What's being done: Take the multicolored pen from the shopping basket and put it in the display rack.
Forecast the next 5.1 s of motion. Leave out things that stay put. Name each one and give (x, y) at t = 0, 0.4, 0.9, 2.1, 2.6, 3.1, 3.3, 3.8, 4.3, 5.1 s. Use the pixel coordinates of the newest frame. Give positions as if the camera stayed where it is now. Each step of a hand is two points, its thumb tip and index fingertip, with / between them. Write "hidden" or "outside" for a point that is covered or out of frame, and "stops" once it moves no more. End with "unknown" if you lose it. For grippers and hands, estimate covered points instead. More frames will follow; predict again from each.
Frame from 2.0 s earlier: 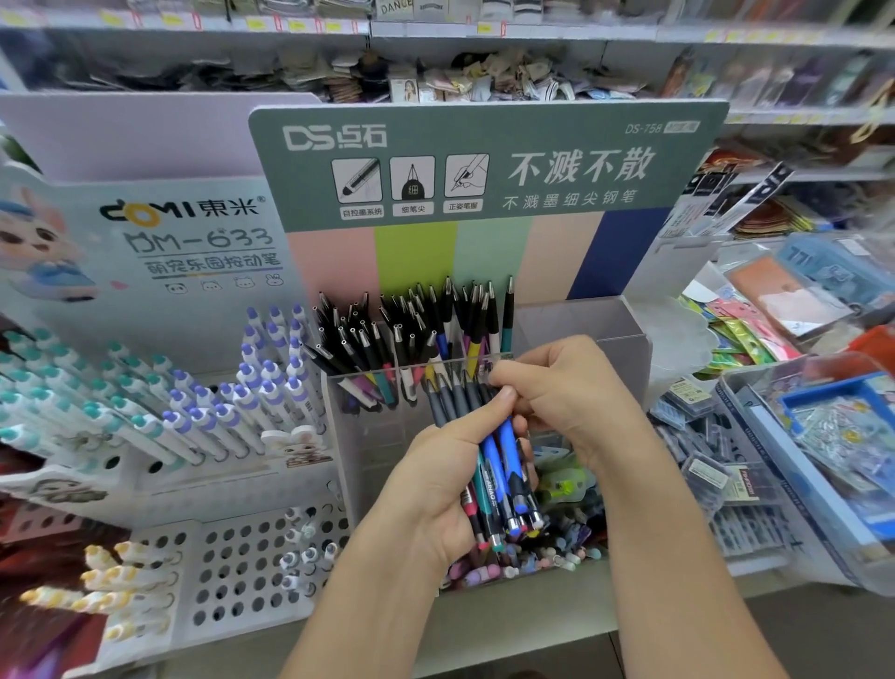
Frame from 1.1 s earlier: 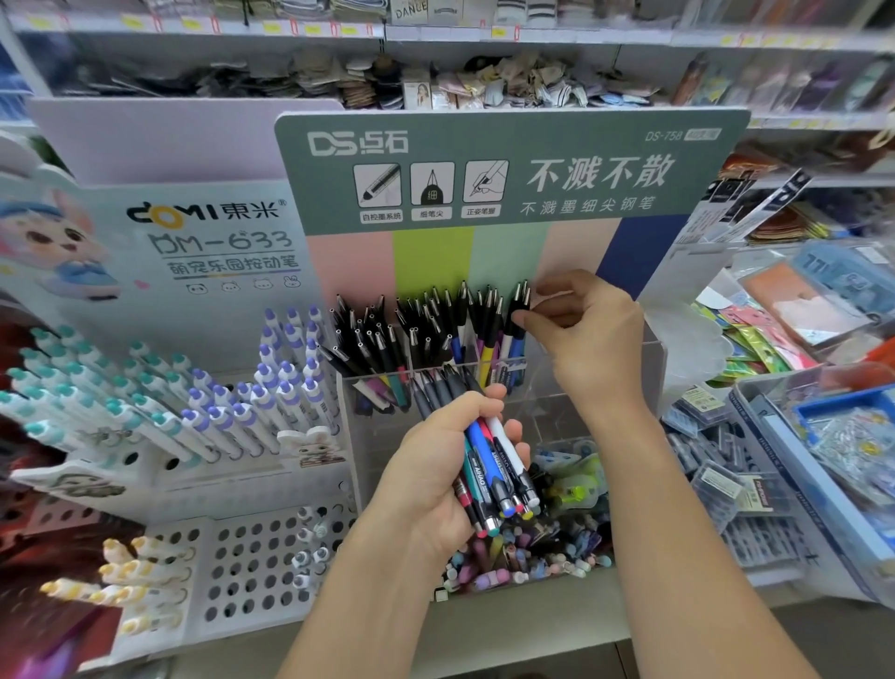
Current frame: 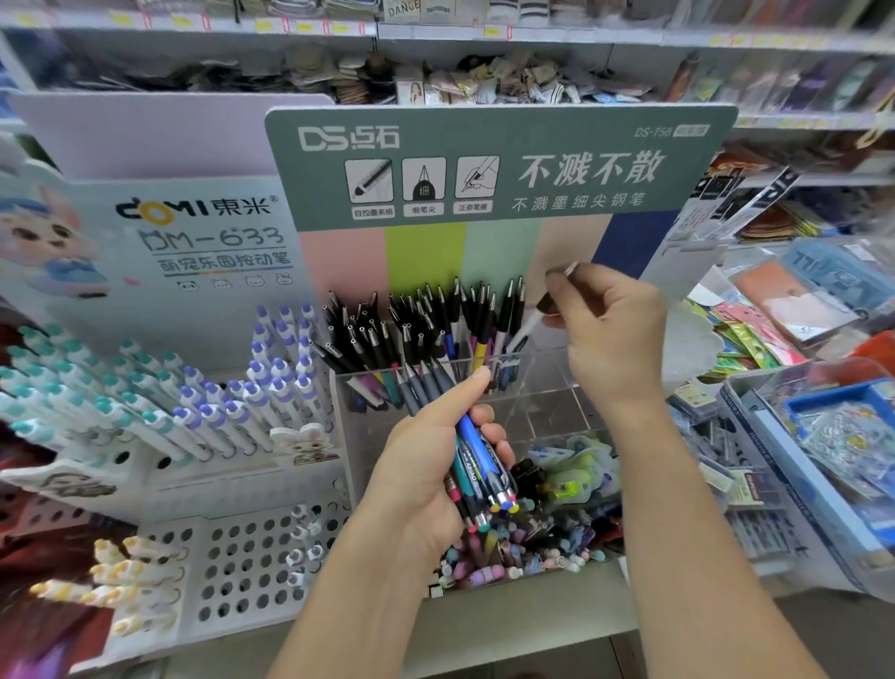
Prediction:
bunch of multicolored pens: (464, 448) (463, 449) (486, 450) (467, 453) (479, 448) (469, 442) (467, 445) (485, 448) (491, 445) (453, 452)
white pen with black grip: (536, 316) (514, 344) (522, 336) hidden hidden hidden hidden hidden hidden hidden
blue pen: (474, 441) (471, 437) (505, 448) (505, 337) hidden hidden hidden hidden hidden hidden
pink pen with black grip: hidden hidden hidden (490, 438) (510, 407) (519, 328) (504, 337) (514, 338) hidden hidden
yellow pen with black grip: hidden hidden hidden (474, 450) (493, 442) (487, 434) (483, 433) (506, 439) (520, 408) (544, 289)
teal pen with black grip: hidden hidden hidden hidden hidden (469, 456) (472, 456) (485, 459) (491, 448) (456, 456)
yellow pen with black grip: hidden hidden hidden hidden hidden (476, 437) (476, 438) (497, 443) (503, 428) (471, 451)
left hand: (501, 374)/(498, 389) (481, 370)/(479, 392) (532, 397)/(521, 410) (499, 397)/(512, 389) (513, 385)/(532, 397) (497, 379)/(512, 377) (495, 373)/(514, 374) (519, 391)/(541, 396) (519, 373)/(557, 386) (466, 360)/(477, 380)
right hand: (554, 277)/(544, 276) (507, 314)/(527, 285) (482, 376)/(489, 390) (542, 299)/(546, 301) (513, 344)/(504, 357) (526, 291)/(524, 280) (519, 316)/(520, 289) (487, 356)/(490, 389) (512, 334)/(520, 363) (588, 245)/(582, 246)

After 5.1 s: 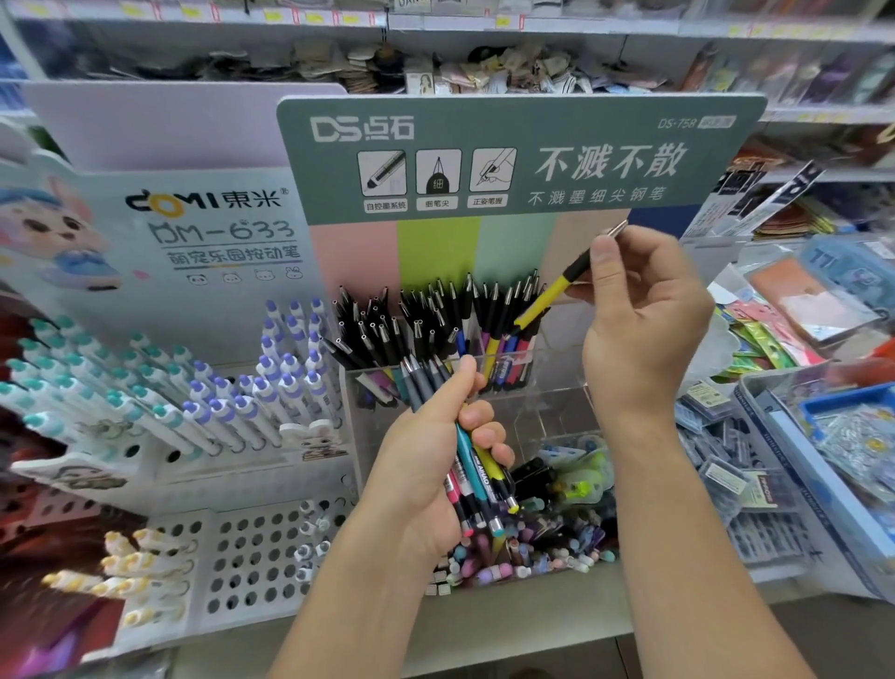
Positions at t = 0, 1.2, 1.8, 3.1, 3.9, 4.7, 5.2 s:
bunch of multicolored pens: (464, 451) (475, 447) (472, 438) (485, 429) (486, 431) (457, 429) (483, 433)
teal pen with black grip: (467, 455) (483, 443) (496, 417) hidden hidden hidden hidden
yellow pen with black grip: (482, 451) hidden (480, 425) (497, 406) (508, 405) (504, 341) hidden
pink pen with black grip: hidden hidden hidden (491, 420) (496, 419) (467, 415) (494, 418)
white pen with black grip: hidden hidden hidden (486, 452) (493, 456) (465, 457) (486, 450)
left hand: (478, 357)/(490, 379) (467, 339)/(506, 381) (464, 351)/(491, 383) (508, 365)/(533, 370) (487, 351)/(521, 374) (479, 372)/(490, 378) (510, 366)/(526, 389)
right hand: (606, 241)/(600, 242) (472, 411)/(475, 384) (485, 371)/(470, 377) (519, 320)/(514, 332) (497, 328)/(492, 362) (521, 302)/(524, 280) (507, 334)/(500, 361)

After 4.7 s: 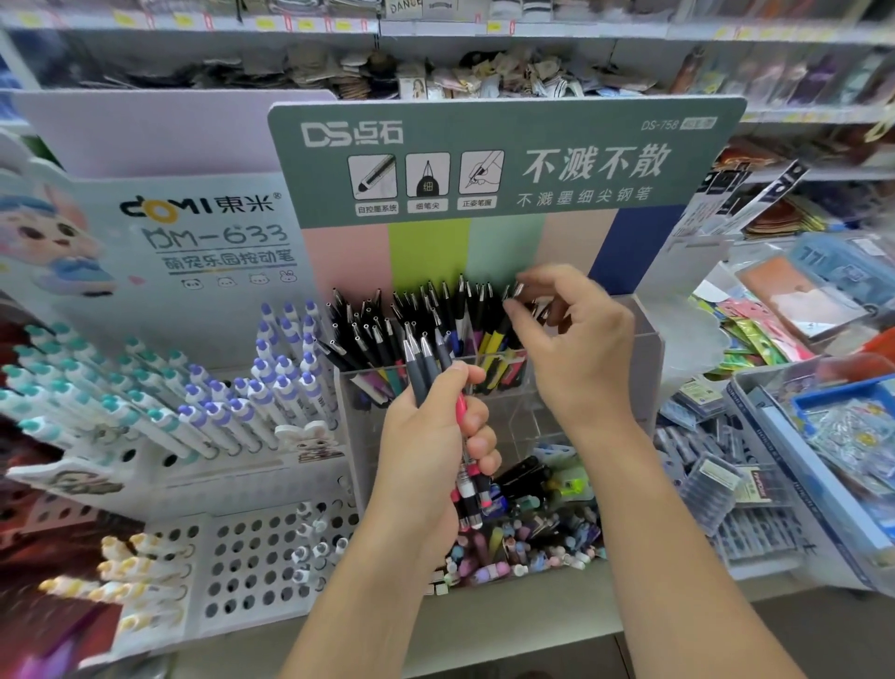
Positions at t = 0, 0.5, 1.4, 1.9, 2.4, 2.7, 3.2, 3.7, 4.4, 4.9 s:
bunch of multicolored pens: (450, 427) (476, 430) (445, 423) (453, 418) (469, 414) (459, 425) (448, 421) (461, 405) hidden hidden
pink pen with black grip: (460, 413) (487, 416) (515, 327) (510, 349) hidden hidden hidden hidden hidden hidden
white pen with black grip: (459, 455) (479, 447) (452, 437) (459, 415) (482, 428) (512, 382) (505, 333) hidden hidden hidden
teal pen with black grip: hidden hidden hidden hidden hidden (464, 384) (451, 402) (470, 395) (529, 311) (487, 337)
pink pen with black grip: hidden hidden hidden hidden hidden (460, 439) (445, 429) (457, 422) (441, 400) (426, 391)
left hand: (472, 371)/(482, 376) (502, 364)/(518, 387) (467, 354)/(477, 385) (453, 347)/(483, 377) (510, 363)/(519, 386) (486, 352)/(518, 377) (453, 370)/(479, 381) (476, 351)/(508, 360) (431, 360)/(456, 379) (416, 352)/(455, 356)
right hand: (512, 302)/(515, 280) (498, 333)/(492, 360) (532, 285)/(540, 259) (517, 307)/(525, 276) (491, 349)/(493, 371) (538, 315)/(528, 334) (526, 290)/(531, 270) (515, 300)/(512, 300) (542, 267)/(595, 236) (501, 285)/(510, 270)

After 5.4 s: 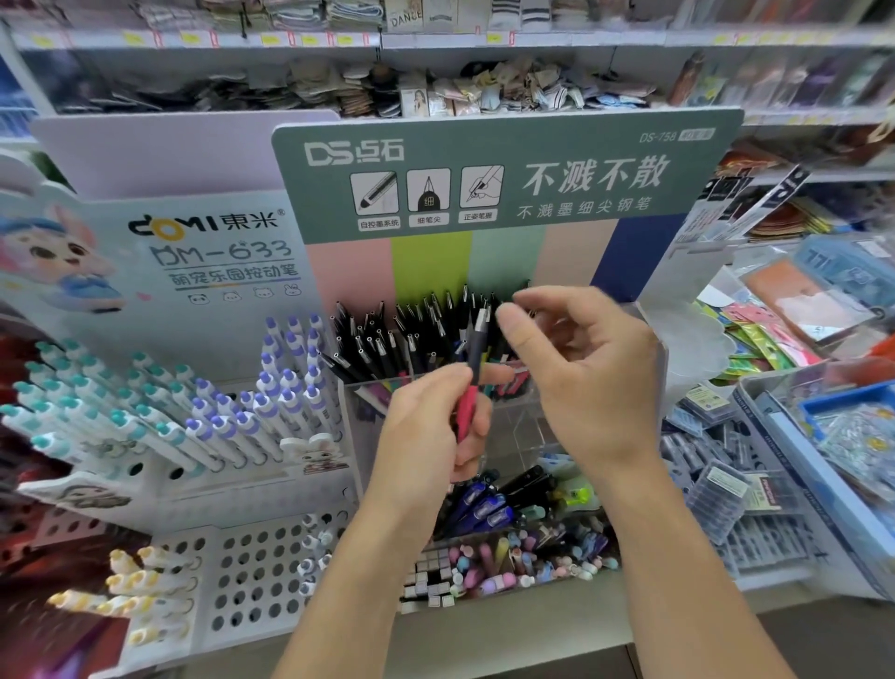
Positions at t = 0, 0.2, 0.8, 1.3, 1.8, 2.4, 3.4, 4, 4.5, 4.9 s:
pink pen with black grip: (468, 399) (487, 400) (447, 361) hidden hidden hidden hidden hidden hidden hidden
left hand: (464, 367)/(507, 398) (485, 376)/(513, 393) (435, 380)/(440, 325) (475, 370)/(479, 355) outside outside outside outside outside outside
right hand: (505, 311)/(511, 303) (509, 327)/(499, 326) (465, 308)/(464, 289) (552, 306)/(557, 282) outside outside outside outside outside outside

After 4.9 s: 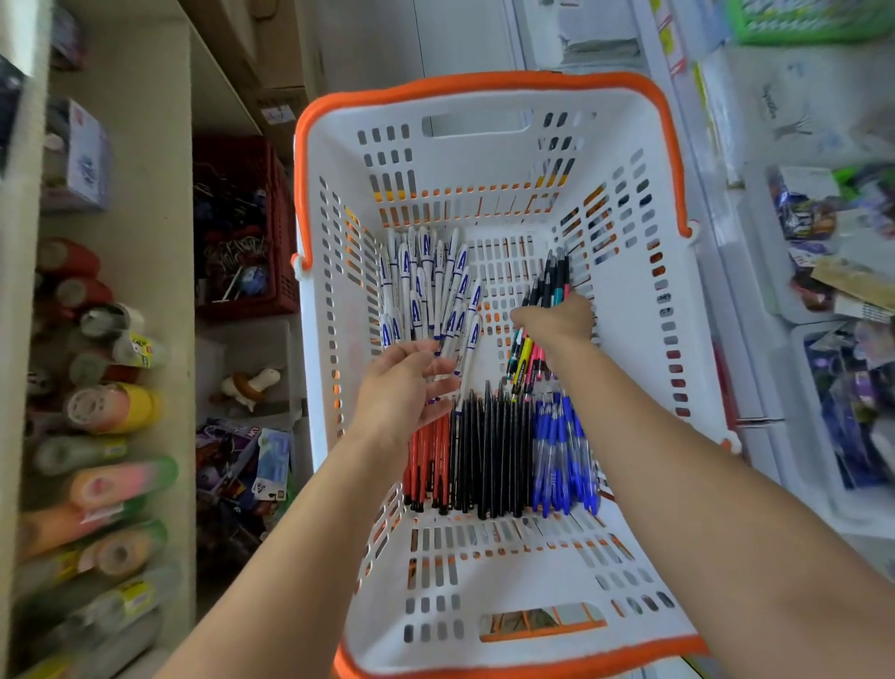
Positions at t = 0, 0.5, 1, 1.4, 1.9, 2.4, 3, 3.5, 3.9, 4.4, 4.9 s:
bunch of multicolored pens: (538, 325) (477, 462) (465, 519) (473, 528) (481, 534) (491, 536) (464, 485) outside hidden hidden hidden
teal pen with black grip: hidden (504, 428) (496, 514) (500, 517) (513, 527) (520, 533) (494, 470) outside hidden hidden hidden
left hand: (430, 354)/(441, 343) (514, 454)/(489, 421) (505, 525)/(486, 500) (501, 546)/(496, 524) (514, 545)/(504, 515) (523, 553)/(515, 523) (500, 474)/(494, 464) outside unknown
right hand: (505, 319)/(538, 307) (461, 466)/(447, 439) (446, 575)/(438, 543) (466, 585)/(455, 525) (415, 420)/(408, 471) (462, 409)/(428, 460) (498, 417)/(477, 439) outside unknown

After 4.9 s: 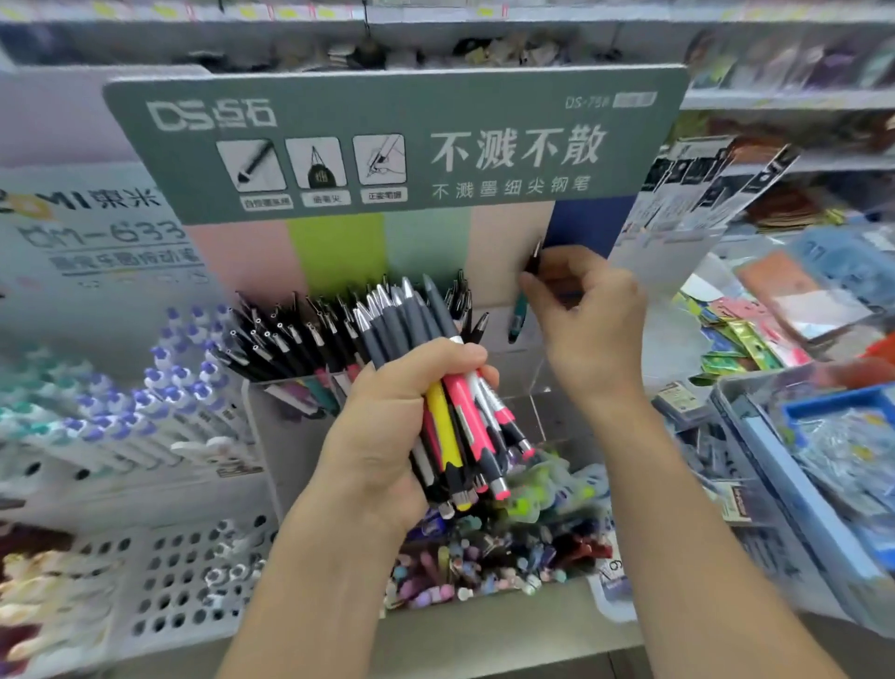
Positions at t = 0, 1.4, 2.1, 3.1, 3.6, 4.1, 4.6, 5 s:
bunch of multicolored pens: (436, 399) (477, 443) (460, 438) (479, 453) (474, 451) (453, 446) (463, 453) (463, 451)
teal pen with black grip: (523, 301) (508, 316) stops
white pen with black grip: (482, 399) (525, 416) (522, 322) stops
pink pen with black grip: (466, 406) (506, 439) (491, 437) (512, 453) (512, 441) (564, 290) (522, 332) (517, 331)
left hand: (488, 361)/(491, 363) (543, 392)/(550, 391) (514, 396)/(503, 375) (541, 413)/(519, 395) (537, 400)/(535, 407) (506, 401)/(499, 401) (513, 410)/(508, 391) (522, 404)/(515, 405)
right hand: (524, 275)/(526, 260) (515, 339)/(530, 365) (531, 298)/(536, 291) (479, 369)/(481, 373) (493, 355)/(500, 368) (611, 238)/(615, 232) (532, 303)/(537, 283) (518, 306)/(527, 310)

